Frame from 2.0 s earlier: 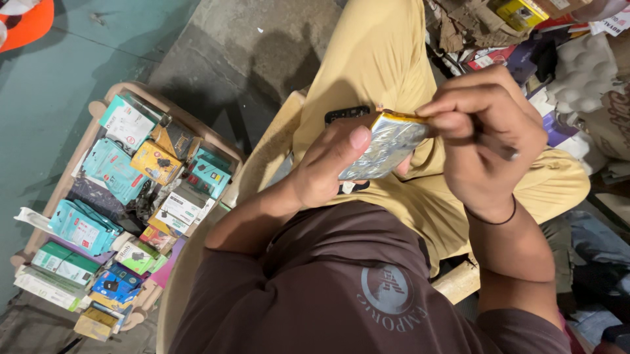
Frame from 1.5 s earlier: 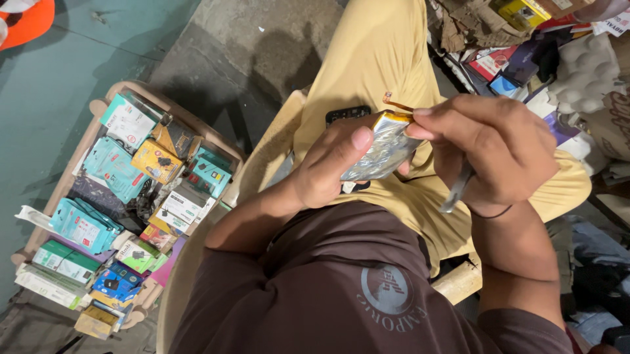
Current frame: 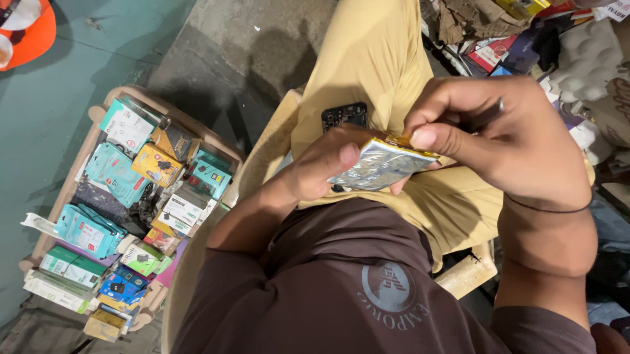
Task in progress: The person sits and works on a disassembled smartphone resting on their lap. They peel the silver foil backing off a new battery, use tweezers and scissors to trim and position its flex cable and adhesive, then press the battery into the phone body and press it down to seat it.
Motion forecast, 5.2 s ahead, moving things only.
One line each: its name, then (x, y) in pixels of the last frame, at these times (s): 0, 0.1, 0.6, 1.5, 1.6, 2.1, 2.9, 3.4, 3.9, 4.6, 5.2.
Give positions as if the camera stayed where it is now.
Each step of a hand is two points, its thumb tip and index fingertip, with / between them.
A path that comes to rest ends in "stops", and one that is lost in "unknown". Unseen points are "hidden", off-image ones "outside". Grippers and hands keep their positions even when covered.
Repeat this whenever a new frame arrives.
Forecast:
silver phone battery with yellow edges: (382, 164) (382, 165) (380, 163) (379, 166) (379, 167) (379, 165) (385, 153) (382, 149) (376, 140) (373, 130) (372, 127)
metal tweezers: (487, 112) (495, 121) (510, 172) (491, 125) (489, 119) (498, 116) (485, 175) (475, 153) (462, 150) (448, 138) (449, 126)
left hand: (347, 151)/(412, 163) (349, 153)/(409, 164) (348, 149)/(410, 154) (342, 140)/(409, 169) (342, 140)/(408, 168) (346, 135)/(408, 163) (356, 128)/(413, 145) (353, 124)/(408, 144) (350, 112)/(405, 129) (348, 102)/(402, 113) (344, 101)/(395, 112)
right hand: (414, 135)/(414, 132) (417, 137)/(417, 132) (432, 143)/(445, 130) (429, 143)/(421, 140) (429, 144)/(420, 146) (443, 132)/(437, 140) (501, 195)/(484, 159) (496, 178)/(489, 138) (467, 175)/(468, 139) (452, 166)/(454, 130) (458, 147)/(451, 114)

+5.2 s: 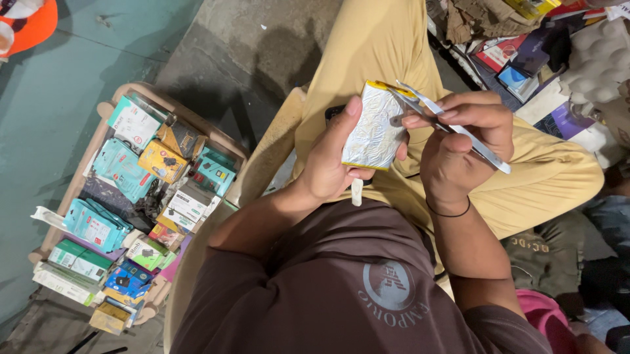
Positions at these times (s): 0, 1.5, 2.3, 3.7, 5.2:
silver phone battery with yellow edges: (376, 126) (381, 142) (370, 140) (383, 121) (360, 90)
metal tweezers: (453, 126) (499, 89) (479, 101) (471, 138) (460, 85)
slim cream-white stick tool: (356, 190) (351, 184) (347, 179) (283, 117) (317, 109)
left hand: (348, 99)/(400, 111) (352, 119)/(408, 136) (346, 121)/(394, 134) (398, 142)/(395, 91) (355, 93)/(346, 85)
right hand: (461, 147)/(456, 114) (448, 83)/(447, 81) (408, 116)/(414, 113) (412, 119)/(418, 114) (404, 79)/(406, 75)

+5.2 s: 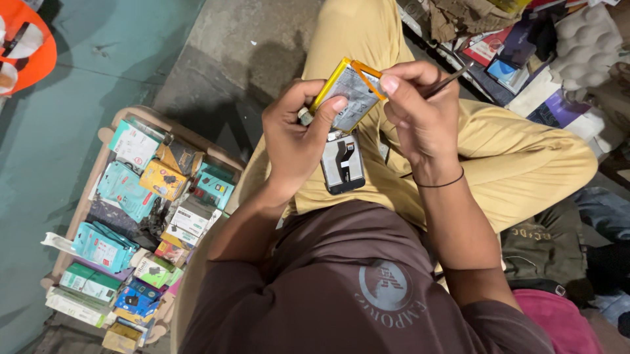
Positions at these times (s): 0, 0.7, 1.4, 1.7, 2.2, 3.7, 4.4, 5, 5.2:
silver phone battery with yellow edges: (346, 95) (349, 90) (360, 82) (362, 86) (363, 83) (356, 86) (359, 67) (366, 54) (356, 43)
metal tweezers: (443, 83) (443, 79) (424, 97) (423, 103) (415, 87) (416, 85) (409, 82) (417, 76) (413, 69)
slim cream-white stick tool: (306, 117) (306, 114) (315, 118) (317, 121) (323, 121) (310, 95) (315, 98) (316, 91) (314, 88)
left hand: (341, 99)/(333, 92) (341, 95)/(335, 95) (355, 107)/(346, 97) (351, 97)/(349, 99) (347, 94)/(342, 92) (342, 71)/(343, 66) (349, 74)/(344, 78) (353, 74)/(347, 61) (349, 68)/(341, 53)
right hand: (389, 81)/(390, 77) (387, 80)/(388, 66) (368, 91)/(371, 89) (380, 81)/(375, 89) (362, 73)/(364, 70) (383, 61)/(376, 51) (369, 64)/(368, 60) (394, 48)/(376, 60) (384, 51)/(374, 57)

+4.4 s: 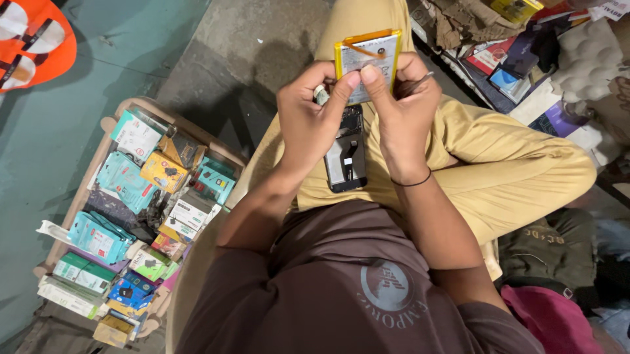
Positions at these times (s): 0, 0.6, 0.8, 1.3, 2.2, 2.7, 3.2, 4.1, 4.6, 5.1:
silver phone battery with yellow edges: (366, 67) (373, 54) (364, 44) (359, 36) (373, 33) (378, 31) (377, 31) (372, 34) (371, 34) (363, 26)
metal tweezers: (415, 84) (423, 79) (419, 71) (411, 80) (418, 90) (428, 84) (430, 84) (424, 44) (425, 39) (411, 51)
slim cream-white stick tool: (321, 95) (322, 89) (321, 87) (319, 82) (329, 79) (334, 61) (332, 54) (326, 53) (326, 52) (316, 38)
left hand: (356, 73)/(351, 78) (360, 74)/(354, 61) (356, 67)/(348, 52) (353, 60)/(348, 47) (353, 52)/(358, 54) (375, 43)/(368, 41) (371, 28)/(359, 22) (351, 24)/(356, 20) (350, 26)/(356, 22) (339, 8)/(345, 8)
right hand: (376, 65)/(376, 61) (401, 50)/(383, 61) (392, 52)/(381, 58) (385, 53)/(374, 55) (398, 55)/(383, 59) (399, 53)/(386, 50) (399, 54)/(387, 50) (367, 27)/(391, 11) (397, 10)/outside (368, 37)/(373, 36)

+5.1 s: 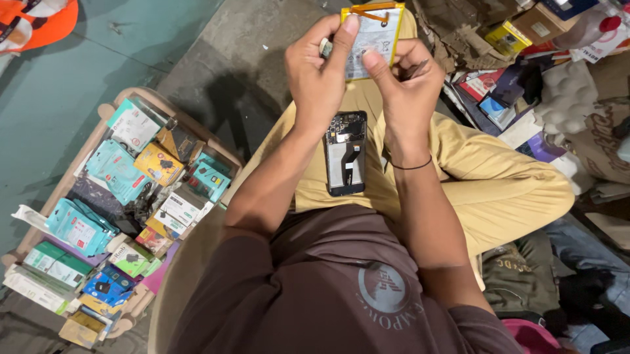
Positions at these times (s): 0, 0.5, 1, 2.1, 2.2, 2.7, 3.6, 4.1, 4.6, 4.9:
silver phone battery with yellow edges: (371, 41) (384, 34) (376, 31) (381, 37) (379, 39) (392, 56) stops
metal tweezers: (413, 70) (429, 69) (421, 80) (434, 88) (434, 87) (455, 92) stops
slim cream-white stick tool: (326, 48) (338, 70) (332, 69) (330, 66) (328, 66) (328, 85) (326, 86) stops
left hand: (351, 22)/(356, 24) (372, 59)/(363, 58) (365, 57)/(366, 60) (359, 49)/(368, 60) (360, 48)/(368, 61) (364, 63)/(378, 69) (360, 63)/(373, 77) (357, 60)/(372, 73) stops
right hand: (375, 52)/(379, 52) (404, 40)/(394, 38) (379, 57)/(382, 54) (408, 56)/(394, 59) (412, 56)/(396, 66) (409, 62)/(409, 70) (412, 62)/(408, 66) (408, 62)/(405, 65) (412, 61)/(406, 67) (415, 63)/(406, 67)

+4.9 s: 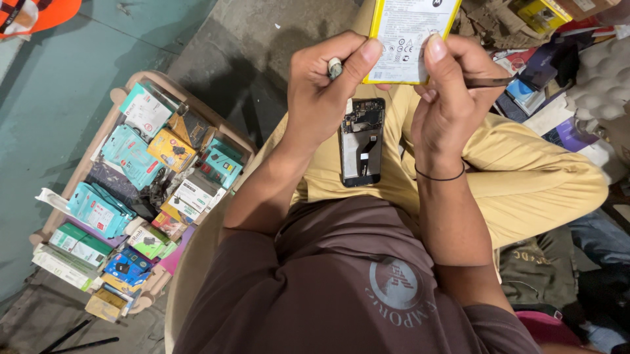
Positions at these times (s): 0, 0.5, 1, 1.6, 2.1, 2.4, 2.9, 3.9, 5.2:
silver phone battery with yellow edges: (408, 39) (413, 36) (409, 38) (420, 47) (417, 54) (415, 54) (417, 63) (405, 34) (400, 32)
metal tweezers: (482, 83) (476, 94) (466, 96) (470, 81) (473, 87) (473, 82) (473, 80) (464, 77) (455, 85)
slim cream-white stick tool: (337, 73) (341, 78) (348, 63) (355, 75) (352, 60) (351, 56) (357, 68) (345, 76) (341, 71)
left hand: (375, 47)/(390, 56) (386, 66)/(379, 54) (391, 39)/(390, 40) (392, 47)/(389, 45) (395, 35)/(390, 36) (397, 30)/(403, 31) (400, 39)/(397, 44) (387, 61)/(383, 58) (380, 52)/(383, 51)
right hand: (440, 44)/(429, 49) (435, 54)/(427, 52) (426, 57)/(420, 57) (423, 41)/(426, 41) (441, 40)/(430, 42) (447, 38)/(431, 48) (446, 33)/(428, 52) (434, 46)/(421, 60) (430, 50)/(409, 61)

